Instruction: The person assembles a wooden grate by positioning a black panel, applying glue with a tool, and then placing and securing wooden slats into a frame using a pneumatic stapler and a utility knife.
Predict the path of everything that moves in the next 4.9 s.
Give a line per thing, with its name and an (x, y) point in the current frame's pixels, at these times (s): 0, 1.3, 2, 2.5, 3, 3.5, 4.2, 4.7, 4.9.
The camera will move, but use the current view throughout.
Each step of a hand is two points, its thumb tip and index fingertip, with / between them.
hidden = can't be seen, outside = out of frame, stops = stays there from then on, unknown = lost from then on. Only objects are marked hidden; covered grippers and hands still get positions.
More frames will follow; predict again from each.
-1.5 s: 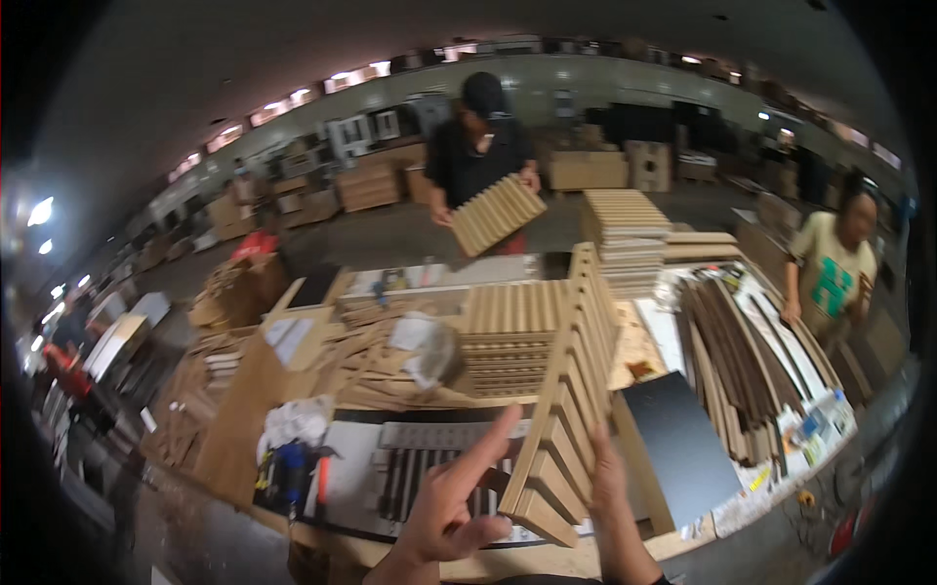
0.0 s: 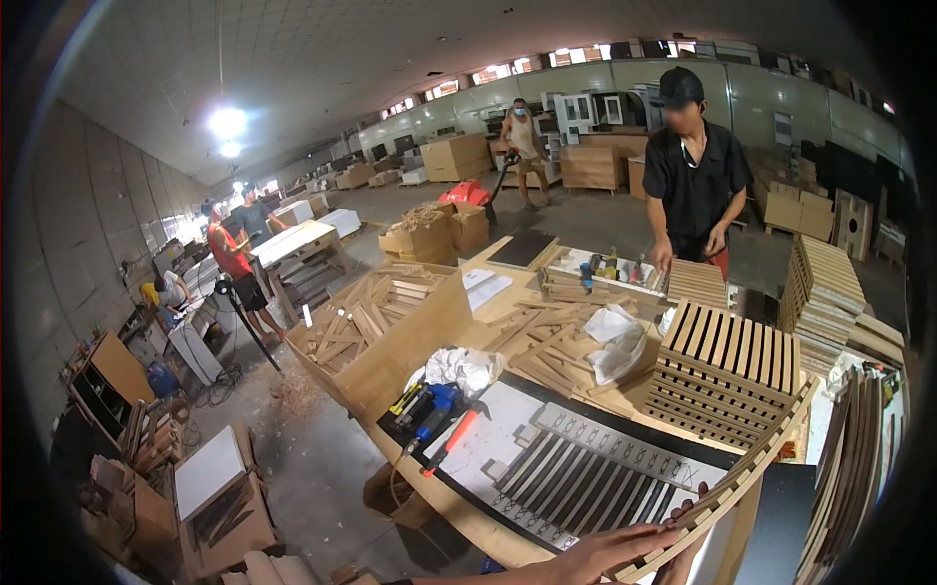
slatted wooden grate panel with black backing: (731, 487) (737, 489) (738, 489) (739, 489) (737, 489) (732, 487) (712, 491) (736, 478) (739, 476)
left hand: outside/(674, 534) (649, 584)/(675, 543) outside/(678, 543) outside/(675, 544) (651, 583)/(675, 543) (660, 577)/(681, 529) (659, 575)/(671, 510) (694, 565)/(706, 492) (691, 562)/(705, 490)

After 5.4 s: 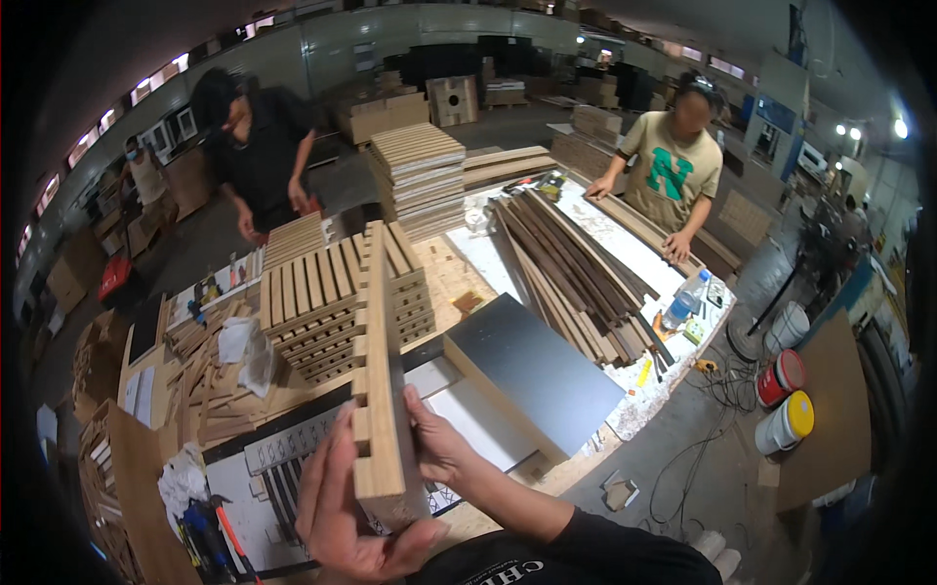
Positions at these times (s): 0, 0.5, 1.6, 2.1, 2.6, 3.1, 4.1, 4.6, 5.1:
slatted wooden grate panel with black backing: (382, 373) (366, 393) (394, 445) (372, 463) (372, 465) (372, 472) (386, 483) (393, 464) (382, 474)
left hand: (447, 525)/(338, 430) outside/(334, 474) (379, 492)/(349, 472) (310, 440)/(280, 416) (301, 423)/(276, 396) (314, 447)/(280, 417) (375, 533)/(344, 510) (338, 498)/(321, 482) (246, 539)/(233, 527)
right hand: (405, 387)/(362, 401) (395, 397)/(357, 411) (432, 415)/(431, 373) (376, 397)/(379, 358) (376, 400)/(382, 349) (385, 424)/(388, 373) (450, 510)/(446, 463) (427, 484)/(441, 443) (415, 495)/(433, 460)

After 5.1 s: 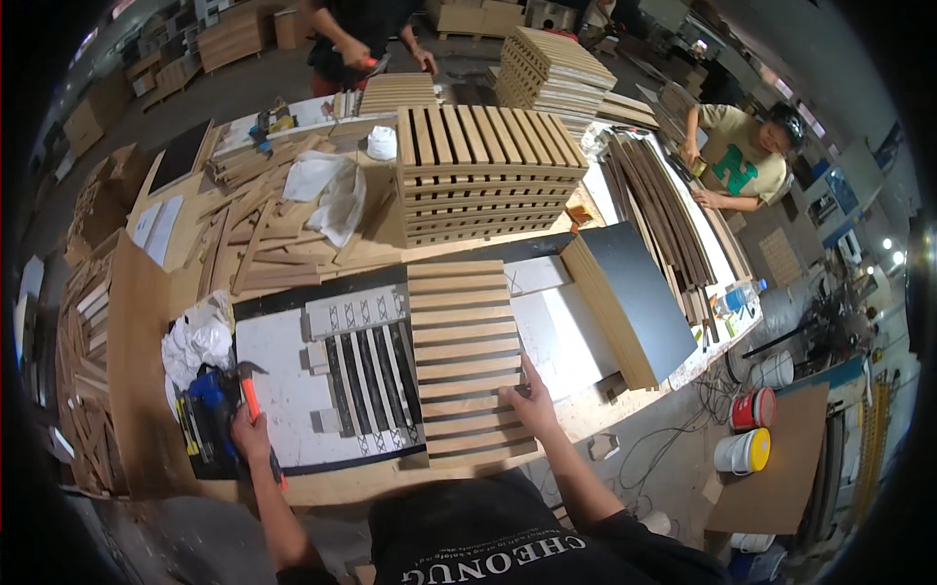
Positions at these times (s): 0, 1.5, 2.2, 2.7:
slatted wooden grate panel with black backing: (467, 363) (457, 360) (471, 338) (482, 343)
claw hammer with orange handle: (253, 407) (380, 345) (357, 346) (342, 347)
left hand: (260, 420)/(247, 403) (372, 321)/(380, 326) (354, 317)/(359, 326) (341, 315)/(349, 320)
right hand: (502, 393)/(523, 359) (501, 320)/(509, 305) (489, 316)/(505, 299) (485, 313)/(504, 295)

